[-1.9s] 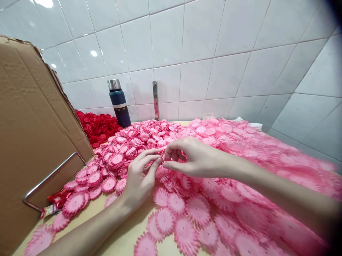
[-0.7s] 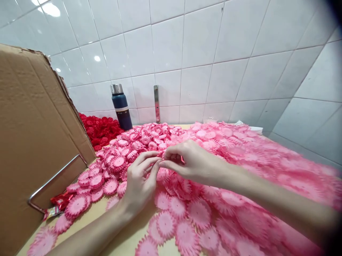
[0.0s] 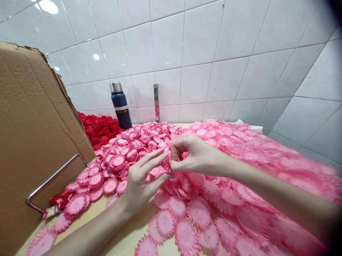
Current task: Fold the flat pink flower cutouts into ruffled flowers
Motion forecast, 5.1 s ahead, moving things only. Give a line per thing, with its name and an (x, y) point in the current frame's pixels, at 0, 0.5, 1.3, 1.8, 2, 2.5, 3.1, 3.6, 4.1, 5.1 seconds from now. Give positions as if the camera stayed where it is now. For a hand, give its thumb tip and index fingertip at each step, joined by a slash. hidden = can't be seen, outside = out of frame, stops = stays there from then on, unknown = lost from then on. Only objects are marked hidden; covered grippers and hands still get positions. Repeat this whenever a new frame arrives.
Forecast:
pink flower cutout: (166, 223) (166, 223) (166, 223) (166, 223) (166, 223) (154, 205) (156, 211) stops
pink flower cutout: (155, 229) (155, 229) (155, 229) (155, 229) (155, 229) (138, 208) hidden hidden hidden hidden
left hand: (169, 175)/(171, 155) (166, 173)/(165, 154) (168, 165)/(162, 151) (156, 155)/(149, 141) (155, 155)/(149, 142) (153, 153)/(146, 140) (166, 167)/(163, 150) (168, 172)/(169, 155) (169, 173)/(169, 156) (170, 174)/(170, 160)
right hand: (174, 165)/(179, 164) (169, 157)/(176, 153) (185, 159)/(192, 160) (177, 162)/(179, 165) (174, 220)/(168, 228) (163, 199)/(152, 207) (174, 161)/(174, 166) (170, 165)/(172, 161) (170, 165)/(176, 157) (176, 162)/(178, 157)

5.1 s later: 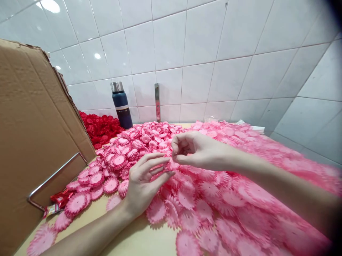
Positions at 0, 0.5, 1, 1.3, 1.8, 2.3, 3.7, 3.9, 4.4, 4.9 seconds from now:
left hand: (171, 174)/(171, 160) (166, 170)/(165, 158) (166, 169)/(166, 158) (160, 160)/(155, 145) (168, 170)/(165, 152) (169, 172)/(169, 156) (169, 171)/(167, 155) (169, 170)/(167, 155) (168, 167)/(166, 153) (170, 173)/(167, 155)
right hand: (178, 162)/(179, 157) (178, 156)/(174, 163) (172, 162)/(182, 166) (175, 151)/(184, 155) (171, 163)/(174, 157) (171, 165)/(176, 158) (172, 171)/(175, 161) (173, 171)/(174, 160) (182, 158)/(180, 155) (170, 166)/(176, 162)

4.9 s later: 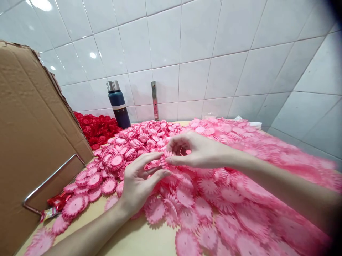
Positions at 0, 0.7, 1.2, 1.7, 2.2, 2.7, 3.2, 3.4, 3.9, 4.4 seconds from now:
pink flower cutout: (166, 158) (165, 157) (167, 155) (161, 151) (162, 152) (166, 155) (165, 153) (165, 153) stops
left hand: (168, 172)/(164, 154) (167, 172)/(165, 154) (164, 168)/(162, 153) (149, 152)/(151, 152) (150, 152)/(146, 147) (163, 160)/(165, 158) (162, 159)/(163, 158) (163, 159)/(164, 158) (166, 161)/(168, 160) (163, 159)/(164, 162)
right hand: (167, 165)/(173, 160) (169, 162)/(173, 158) (168, 157)/(171, 146) (168, 158)/(174, 145) (173, 159)/(180, 145) (165, 158)/(174, 148) (165, 160)/(166, 146) (166, 161)/(168, 148) (163, 160)/(166, 151) (165, 165)/(167, 152)

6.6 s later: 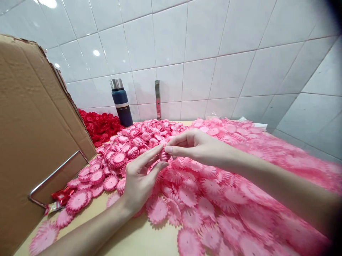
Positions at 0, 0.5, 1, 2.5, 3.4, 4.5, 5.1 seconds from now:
left hand: (167, 163)/(165, 144) (166, 160)/(162, 145) (168, 162)/(166, 147) (165, 160)/(159, 142) (172, 169)/(168, 148) (167, 163)/(163, 148) (168, 169)/(167, 152)
right hand: (164, 155)/(161, 158) (169, 162)/(171, 152) (175, 163)/(178, 154) (175, 144)/(177, 139) (169, 158)/(169, 152) (176, 155)/(171, 155) (167, 165)/(168, 154)

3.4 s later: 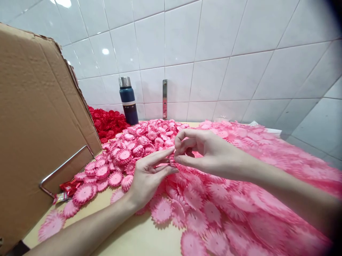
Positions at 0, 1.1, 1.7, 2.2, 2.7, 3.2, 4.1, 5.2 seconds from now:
pink flower cutout: (173, 157) (173, 156) (173, 156) (174, 155) (171, 154) (174, 150) (173, 153) hidden
left hand: (178, 169)/(176, 148) (173, 163)/(170, 148) (174, 169)/(174, 152) (176, 171)/(174, 152) (173, 165)/(169, 150) (172, 170)/(174, 155) (167, 157)/(168, 156) (162, 148)/(164, 164)
right hand: (176, 158)/(177, 152) (183, 155)/(178, 155) (173, 164)/(175, 153) (176, 167)/(179, 149) (181, 158)/(175, 159) (171, 158)/(176, 158) (175, 157)/(175, 146) (175, 155)/(172, 159)

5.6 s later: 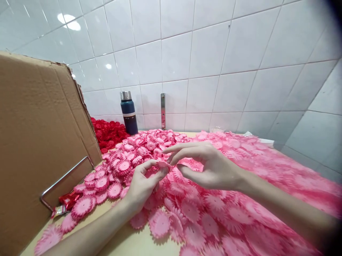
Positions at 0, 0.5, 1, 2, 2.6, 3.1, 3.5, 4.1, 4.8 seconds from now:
pink flower cutout: (164, 166) (166, 169) (171, 165) (174, 175) (179, 166) (175, 168) (174, 169) (170, 167) hidden
left hand: (170, 167)/(167, 169) (168, 170)/(164, 183) (169, 168)/(167, 180) (175, 177)/(175, 183) (170, 175)/(170, 179) (176, 173)/(175, 173) (173, 169)/(174, 175) (175, 173)/(173, 171) (179, 182)/(177, 171)
right hand: (179, 167)/(169, 170) (167, 178)/(163, 165) (168, 174)/(166, 163) (182, 185)/(173, 169) (181, 163)/(180, 157) (175, 170)/(174, 164) (174, 175)/(169, 160) (168, 169)/(165, 165) (169, 160)/(161, 165)

